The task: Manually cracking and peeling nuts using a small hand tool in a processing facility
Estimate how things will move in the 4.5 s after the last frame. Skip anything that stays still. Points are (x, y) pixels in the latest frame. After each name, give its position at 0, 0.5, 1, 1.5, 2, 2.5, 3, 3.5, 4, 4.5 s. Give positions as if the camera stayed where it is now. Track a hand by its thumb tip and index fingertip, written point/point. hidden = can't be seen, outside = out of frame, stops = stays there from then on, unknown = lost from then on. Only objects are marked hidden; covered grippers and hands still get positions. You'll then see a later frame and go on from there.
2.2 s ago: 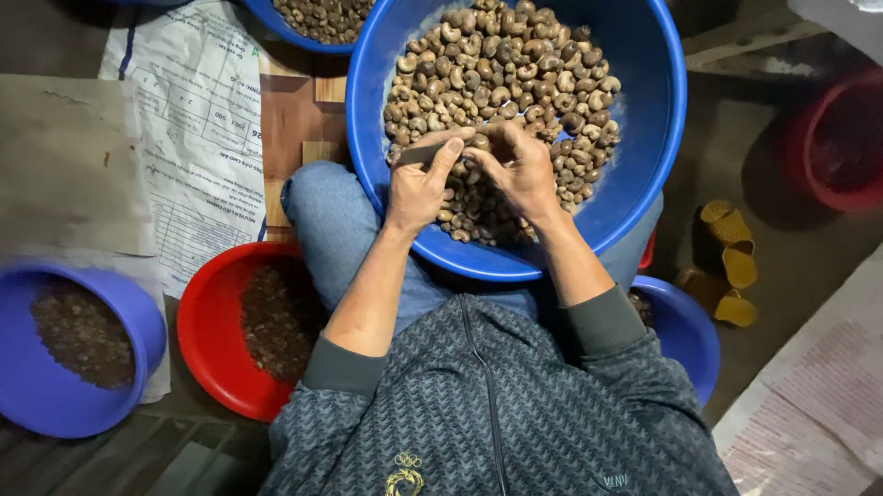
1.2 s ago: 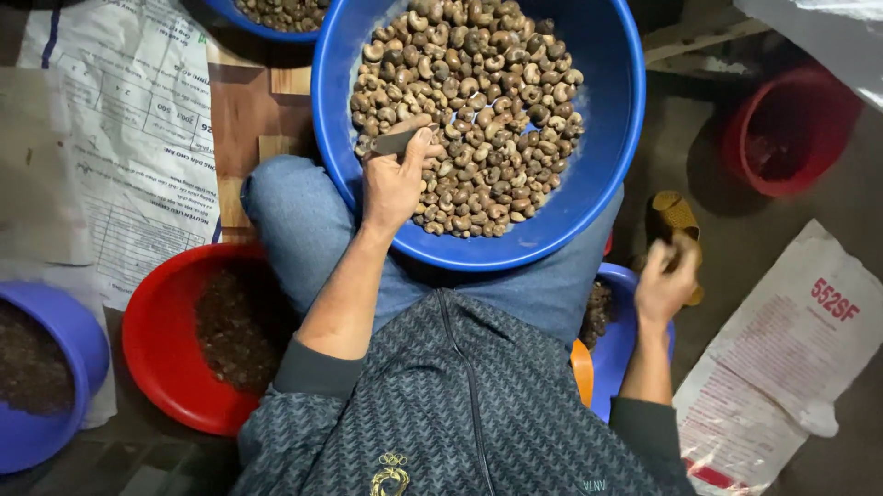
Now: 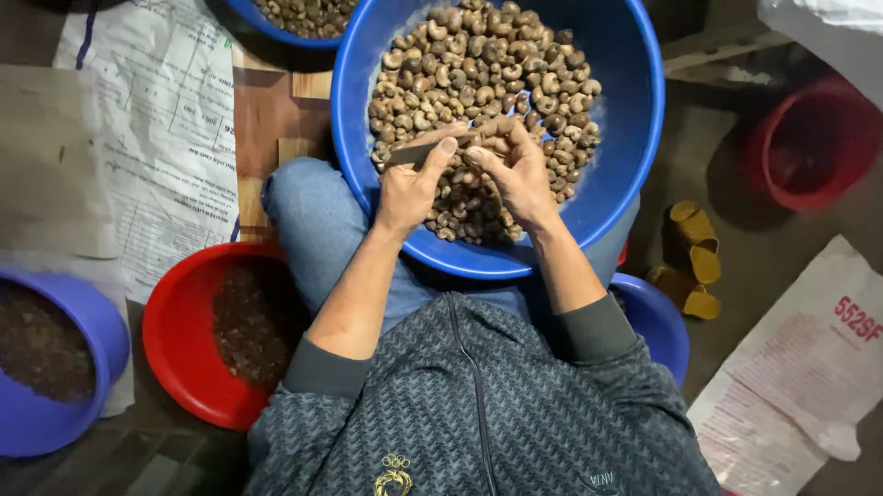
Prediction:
right hand: (478, 151)/(485, 131) (471, 153)/(482, 130) (467, 154)/(484, 137) (463, 155)/(480, 141) (476, 152)/(477, 146) (486, 139)/(469, 149) (482, 148)/(475, 138) (478, 149)/(481, 127) stops

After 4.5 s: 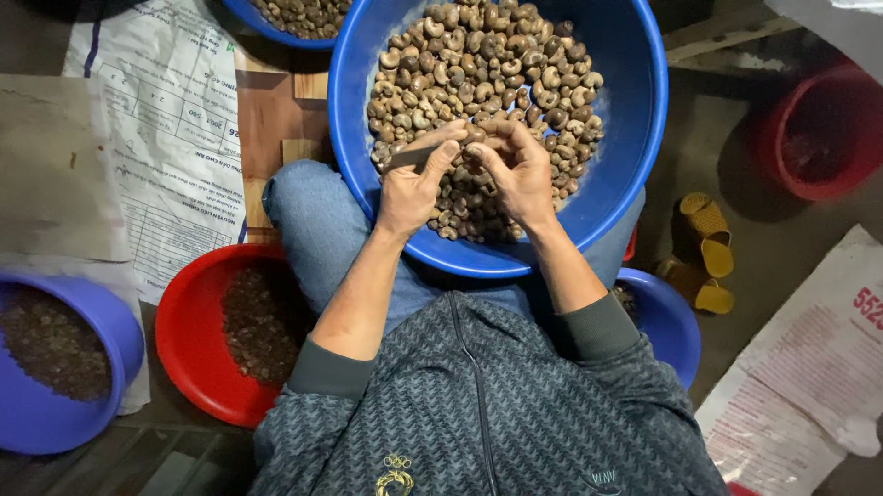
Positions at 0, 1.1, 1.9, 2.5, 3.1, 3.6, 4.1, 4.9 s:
small handful of cashew nuts: (475, 138) (657, 287) hidden hidden hidden hidden hidden hidden
small handful of cashew nuts: hidden hidden (546, 82) (479, 136) (476, 141) (478, 143) (475, 149) (474, 149)
left hand: (454, 143)/(465, 131) (442, 135)/(450, 132) (440, 147)/(446, 137) (451, 138)/(463, 126) (462, 145)/(474, 135) (466, 147)/(477, 138) (465, 148)/(474, 142) (459, 148)/(468, 137)
right hand: (473, 149)/(483, 127) (641, 274)/(652, 274) (536, 95)/(551, 70) (493, 134)/(490, 123) (482, 152)/(487, 126) (477, 157)/(486, 130) (467, 160)/(479, 133) (465, 164)/(479, 136)

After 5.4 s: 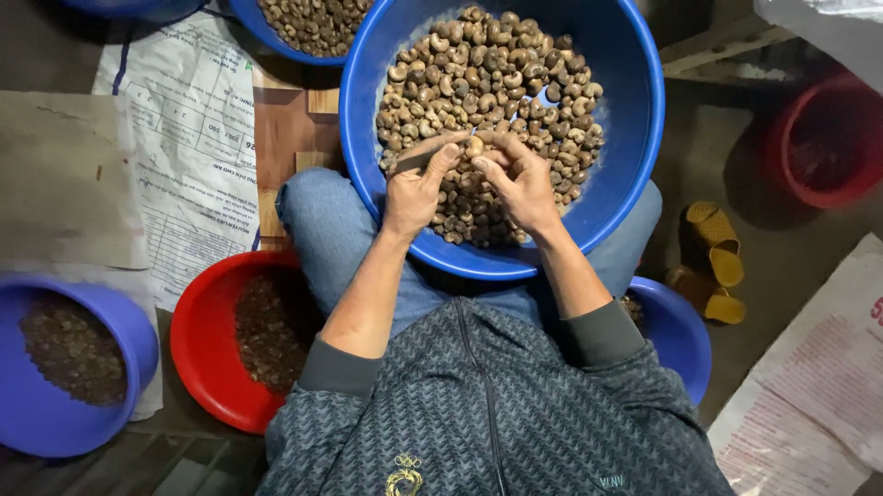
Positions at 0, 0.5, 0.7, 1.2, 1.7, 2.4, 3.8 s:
small handful of cashew nuts: (475, 146) (481, 150) (484, 152) (477, 150) (475, 147) (483, 145) (680, 217)
right hand: (479, 162)/(483, 135) (474, 163)/(486, 134) (471, 162)/(489, 140) (474, 156)/(482, 143) (480, 157)/(486, 139) (481, 156)/(484, 125) (674, 210)/(691, 200)

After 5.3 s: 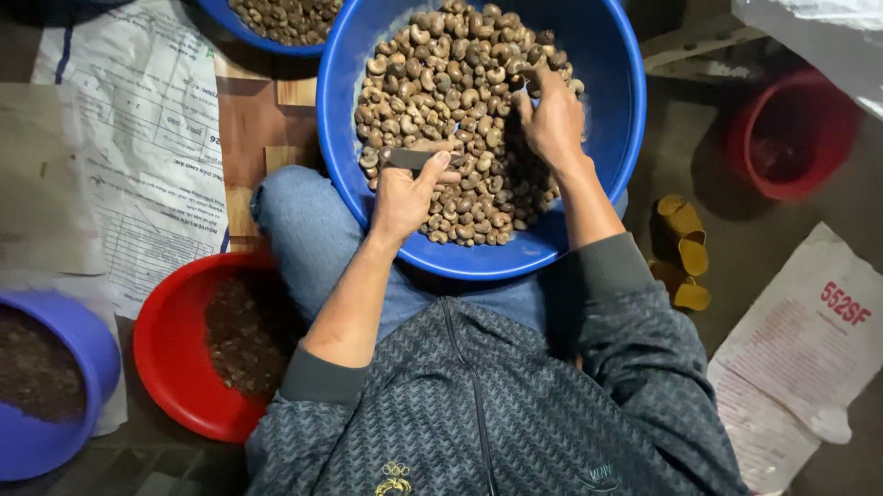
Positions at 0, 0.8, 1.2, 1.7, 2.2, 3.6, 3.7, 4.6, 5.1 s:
small flat metal peeling knife: (413, 158) (408, 162) (425, 174) (422, 168) (412, 161) (408, 161) (411, 163) (413, 167) (407, 159)
small handful of cashew nuts: hidden (507, 110) (476, 137) (469, 146) (464, 148) (463, 150) (464, 150) (467, 147) (529, 154)
left hand: (444, 160)/(450, 149) (441, 157)/(446, 147) (467, 159)/(475, 147) (461, 159)/(467, 151) (452, 156)/(459, 147) (451, 148)/(460, 138) (453, 149)/(461, 138) (458, 153)/(465, 144) (446, 147)/(452, 140)
right hand: (519, 96)/(526, 77) (500, 114)/(507, 96) (484, 127)/(479, 119) (477, 153)/(480, 128) (463, 165)/(465, 132) (465, 162)/(465, 138) (465, 162)/(465, 137) (469, 163)/(464, 129) (520, 166)/(526, 135)

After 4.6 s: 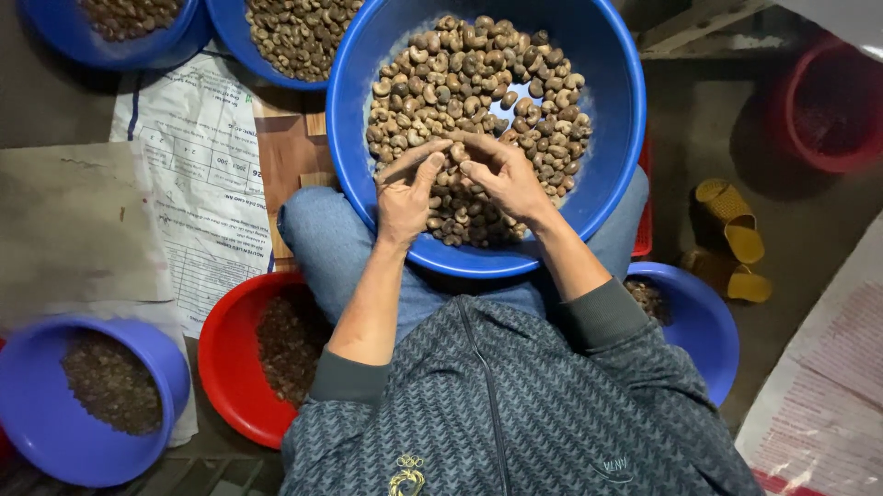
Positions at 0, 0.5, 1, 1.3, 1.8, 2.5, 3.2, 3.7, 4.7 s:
small handful of cashew nuts: (458, 152) (516, 150) (667, 280) hidden hidden hidden hidden hidden hidden
small handful of cashew nuts: hidden hidden hidden hidden (566, 85) (468, 154) (464, 149) (463, 156) (458, 151)
right hand: (461, 166)/(454, 135) (509, 162)/(511, 132) (652, 272)/(660, 268) (668, 269)/(690, 266) (560, 94)/(572, 73) (474, 160)/(479, 145) (463, 163)/(465, 137) stops

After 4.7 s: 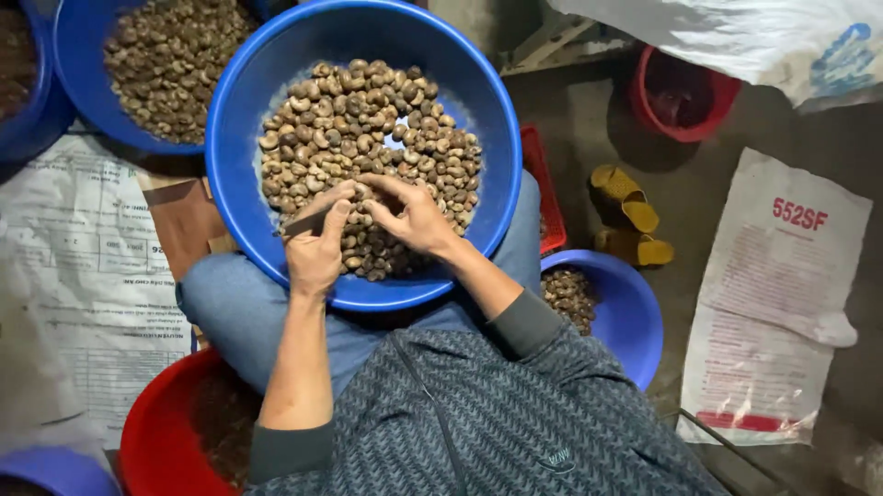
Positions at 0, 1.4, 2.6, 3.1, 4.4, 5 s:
small flat metal peeling knife: (308, 222) (314, 218) (329, 220) (330, 221) (282, 271) (263, 298)
small handful of cashew nuts: (362, 194) (529, 199) hidden hidden hidden hidden
small handful of cashew nuts: hidden hidden (459, 136) (451, 152) hidden hidden
left hand: (349, 201)/(355, 194) (345, 201)/(352, 196) (353, 211)/(358, 202) (352, 209)/(358, 200) (299, 239)/(302, 233) (270, 283)/(270, 265)
right hand: (370, 208)/(364, 181) (526, 187)/(522, 172) (463, 144)/(464, 133) (443, 164)/(449, 152) (374, 277)/(372, 261) unknown

